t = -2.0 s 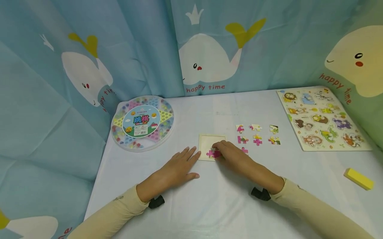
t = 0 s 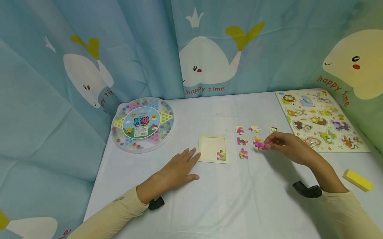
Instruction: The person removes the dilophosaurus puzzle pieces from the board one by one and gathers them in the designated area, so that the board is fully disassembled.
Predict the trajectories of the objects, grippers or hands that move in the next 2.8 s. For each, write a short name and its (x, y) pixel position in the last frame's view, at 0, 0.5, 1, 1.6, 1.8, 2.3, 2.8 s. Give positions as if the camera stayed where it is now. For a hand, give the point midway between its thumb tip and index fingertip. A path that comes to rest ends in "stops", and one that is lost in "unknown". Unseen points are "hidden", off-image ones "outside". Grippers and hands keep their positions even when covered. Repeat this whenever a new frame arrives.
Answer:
pink jigsaw puzzle piece: (260, 145) (260, 156) (261, 156) (261, 156) (261, 156) (261, 156) hidden
pink and green corner puzzle piece: (221, 156) (221, 156) (221, 156) (221, 155) (221, 155) (221, 155) (239, 146)
right hand: (273, 146) (270, 154) (266, 152) (229, 155) (228, 156) (227, 157) (246, 147)

